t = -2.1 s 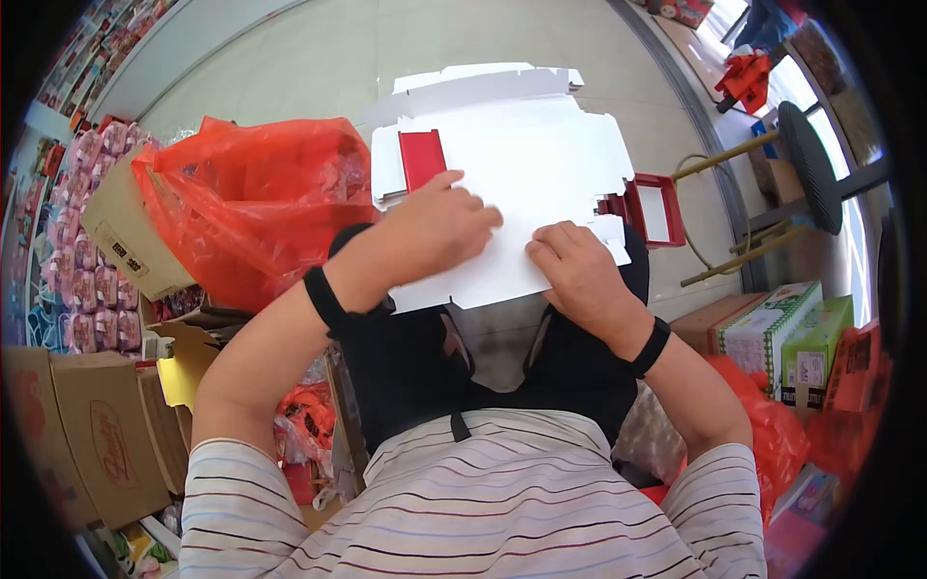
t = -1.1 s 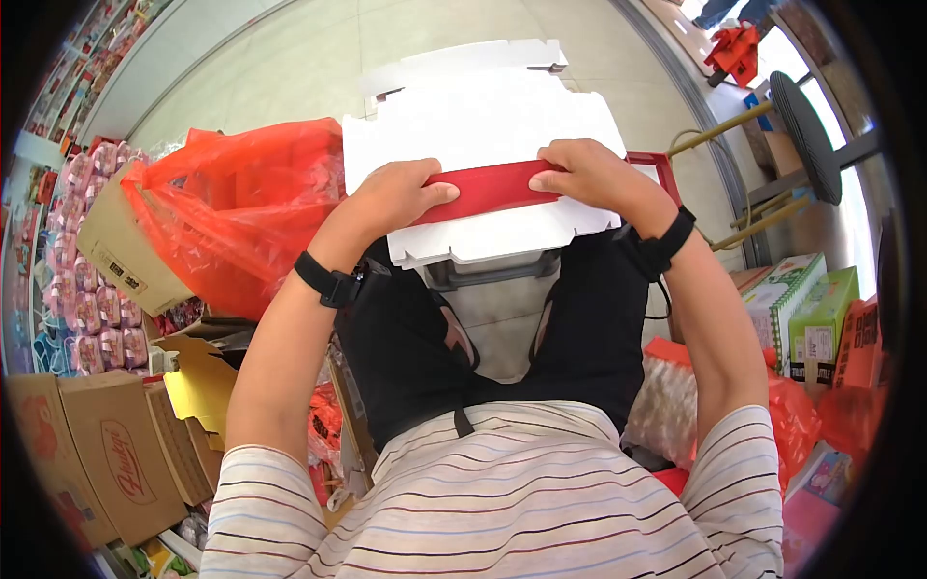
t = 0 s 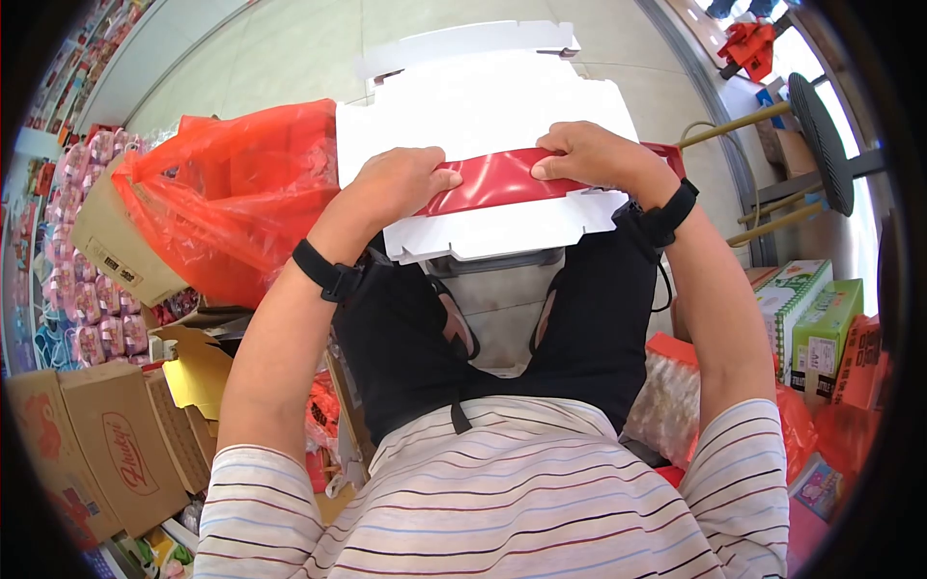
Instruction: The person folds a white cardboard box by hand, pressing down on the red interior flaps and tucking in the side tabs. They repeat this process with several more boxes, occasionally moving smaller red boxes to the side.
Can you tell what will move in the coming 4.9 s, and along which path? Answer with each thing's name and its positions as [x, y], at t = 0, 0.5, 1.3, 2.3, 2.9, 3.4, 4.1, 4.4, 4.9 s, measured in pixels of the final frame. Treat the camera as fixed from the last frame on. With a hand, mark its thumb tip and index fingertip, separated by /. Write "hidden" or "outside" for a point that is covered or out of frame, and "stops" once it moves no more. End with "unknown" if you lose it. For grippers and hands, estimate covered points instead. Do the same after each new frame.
white and red cardboard box: [490, 127] [489, 126] [488, 127] [488, 128] [491, 132] [488, 123] [483, 106] [487, 110] [500, 107]
left hand: [457, 175]/[428, 180] [460, 171]/[432, 183] [463, 177]/[432, 181] [458, 209]/[448, 179] [460, 217]/[452, 199] [470, 174]/[447, 164] [450, 159]/[453, 125] [496, 198]/[499, 154] [449, 197]/[447, 154]
right hand: [536, 168]/[551, 168] [545, 179]/[566, 182] [541, 180]/[560, 171] [537, 206]/[546, 177] [552, 208]/[550, 203] [541, 163]/[554, 148] [527, 144]/[542, 125] [517, 159]/[518, 128] [560, 197]/[566, 155]

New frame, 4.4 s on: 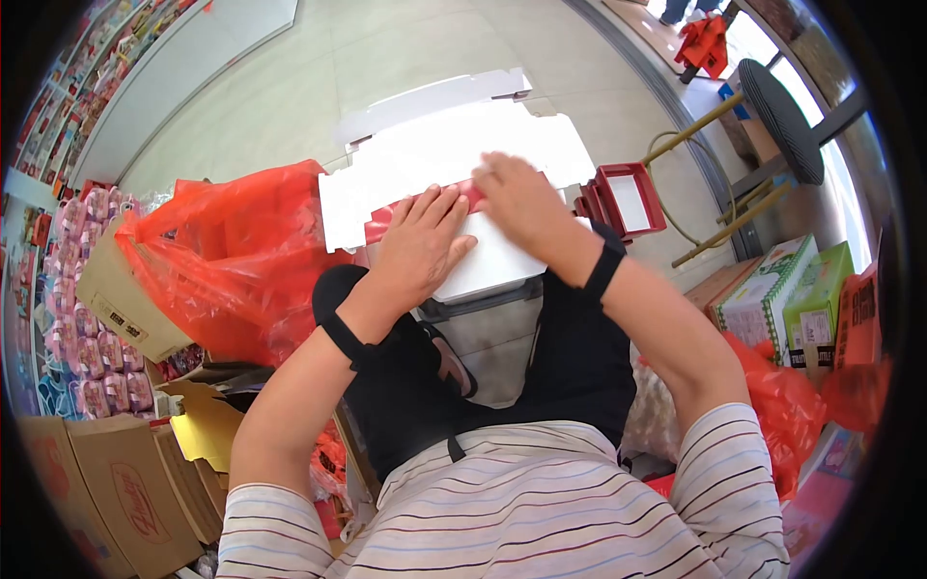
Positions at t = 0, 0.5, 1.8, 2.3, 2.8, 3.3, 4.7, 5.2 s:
white and red cardboard box: [449, 162] [460, 157] [448, 193] [440, 194] [434, 201] [432, 177] [431, 176] [448, 206]
left hand: [466, 241]/[464, 200] [423, 245]/[418, 206] [433, 265]/[443, 253] [423, 268]/[419, 254] [437, 326]/[438, 280] [426, 237]/[405, 245] [423, 230]/[399, 228] [438, 249]/[430, 223]
right hand: [482, 203]/[478, 174] [524, 231]/[525, 192] [524, 272]/[514, 262] [524, 265]/[508, 253] [522, 293]/[496, 269] [488, 219]/[503, 214] [484, 215]/[494, 204] [484, 228]/[485, 207]

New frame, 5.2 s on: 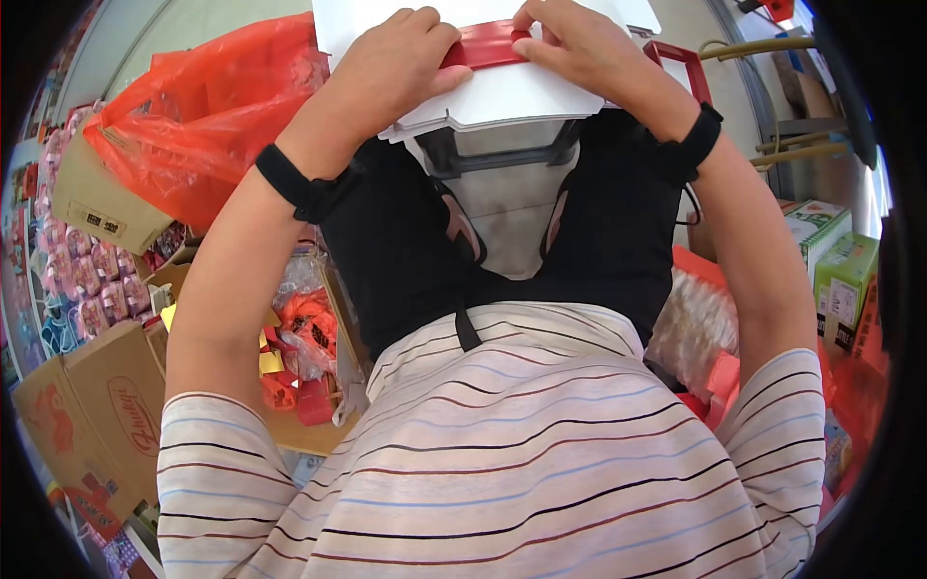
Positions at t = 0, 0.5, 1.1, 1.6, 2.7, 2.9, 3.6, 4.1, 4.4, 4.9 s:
white and red cardboard box: [478, 20] [481, 7] outside outside outside outside outside outside outside outside
left hand: [462, 68]/[453, 39] [442, 58]/[449, 42] [450, 48]/[436, 38] [452, 47]/[423, 43] [451, 40]/[416, 42] [444, 39]/[428, 19] [514, 111]/[490, 47] [459, 72]/[434, 30] [452, 3]/[439, 39] [485, 83]/[463, 59]
right hand: [523, 50]/[526, 29] [524, 43]/[525, 35] [532, 42]/[545, 37] [530, 30]/[544, 23] [531, 36]/[539, 7] [529, 36]/[539, 7] [541, 80]/[541, 36] [597, 56]/[593, 24] [655, 13]/[641, 10] [620, 4]/[599, 3]

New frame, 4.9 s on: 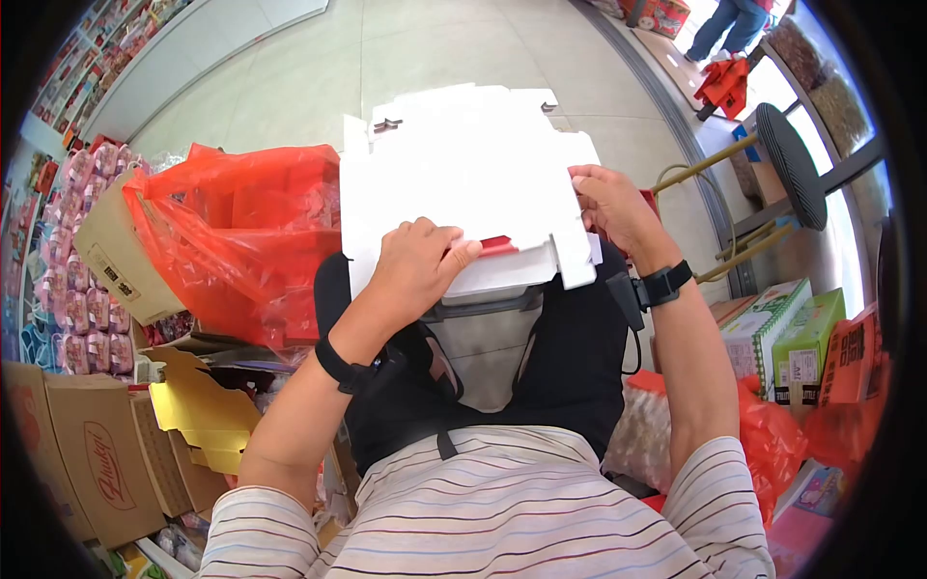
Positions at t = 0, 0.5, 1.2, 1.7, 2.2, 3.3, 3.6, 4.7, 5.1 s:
white and red cardboard box: [461, 185] [455, 202] [451, 227] [452, 227] [471, 244] [469, 229] [465, 230] [477, 218] [481, 212]
left hand: [468, 261]/[453, 237] [467, 286]/[465, 266] [489, 386]/[496, 369] [377, 272]/[382, 241] [388, 301]/[412, 255] [423, 307]/[434, 259] [404, 312]/[422, 251] [454, 265]/[439, 261] [452, 261]/[441, 254]
right hand: [575, 181]/[561, 180] [548, 202]/[539, 199] [530, 205]/[548, 215] [531, 207]/[537, 178] [566, 267]/[536, 238] [530, 261]/[541, 266] [529, 255]/[550, 269] [514, 254]/[527, 263] [515, 256]/[530, 254]

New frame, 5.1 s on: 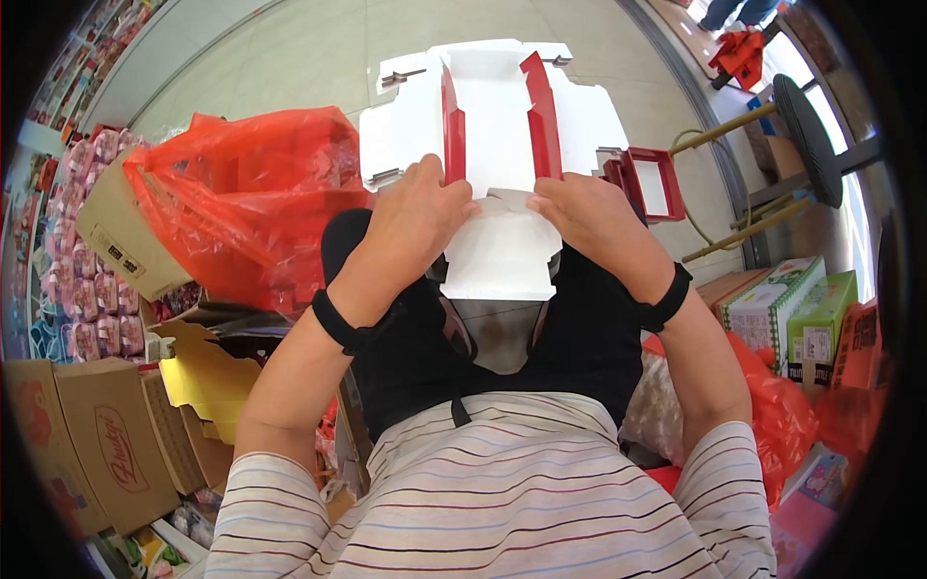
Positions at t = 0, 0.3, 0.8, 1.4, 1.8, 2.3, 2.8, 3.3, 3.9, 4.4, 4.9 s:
white and red cardboard box: [497, 159] [498, 157] [498, 154] [489, 140] [504, 135] [513, 142] [514, 134] [518, 124] [518, 124] [511, 124] [506, 124]
left hand: [467, 210]/[455, 203] [480, 197]/[476, 188] [483, 198]/[483, 192] [422, 250]/[426, 215] [448, 232]/[463, 199] [461, 216]/[511, 198] [472, 215]/[503, 194] [486, 185]/[471, 133] [484, 211]/[495, 185] [482, 212]/[486, 191] [483, 213]/[486, 194]
right hand: [534, 205]/[549, 204] [528, 207]/[545, 207] [558, 215]/[546, 192] [544, 197]/[548, 195] [550, 196]/[556, 194] [563, 213]/[567, 212] [562, 221]/[555, 205] [546, 194]/[569, 193] [548, 216]/[554, 188] [552, 215]/[560, 197] [548, 212]/[555, 195]

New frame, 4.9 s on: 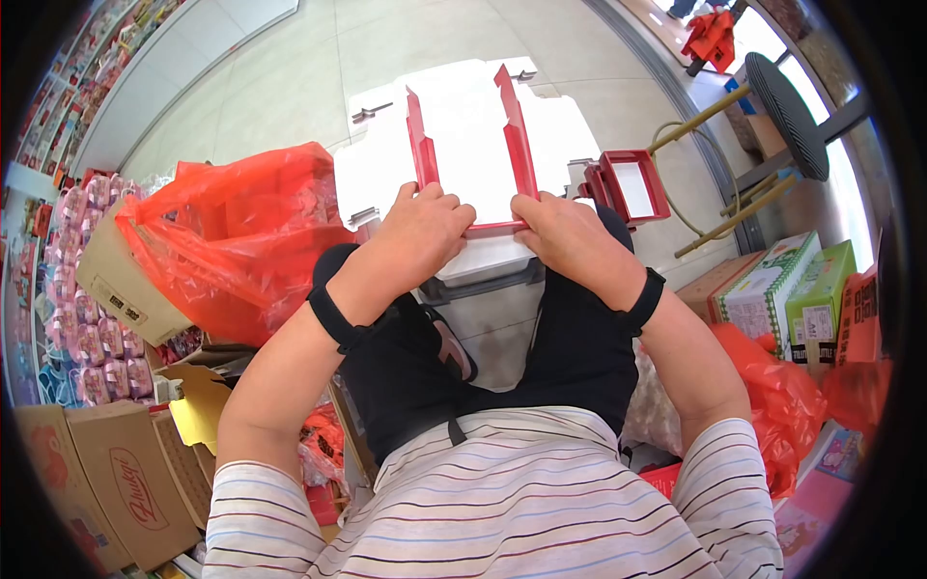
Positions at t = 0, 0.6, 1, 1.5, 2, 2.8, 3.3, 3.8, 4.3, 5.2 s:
white and red cardboard box: [471, 152] [469, 153] [465, 152] [461, 157] [453, 208] [460, 194] [462, 192] [458, 183] [455, 177] [454, 174]
left hand: [458, 243]/[458, 224] [457, 241]/[454, 227] [467, 245]/[460, 223] [445, 221]/[438, 214] [382, 238]/[400, 200] [429, 227]/[421, 221] [439, 218]/[431, 213] [435, 191]/[431, 193] [442, 213]/[433, 213] [440, 218]/[455, 194]
right hand: [521, 235]/[527, 217] [521, 235]/[529, 223] [522, 233]/[526, 227] [500, 300]/[475, 262] [549, 213]/[515, 176] [515, 237]/[511, 217] [514, 228]/[519, 219] [501, 197]/[509, 198] [495, 203]/[503, 201] [513, 212]/[503, 201]

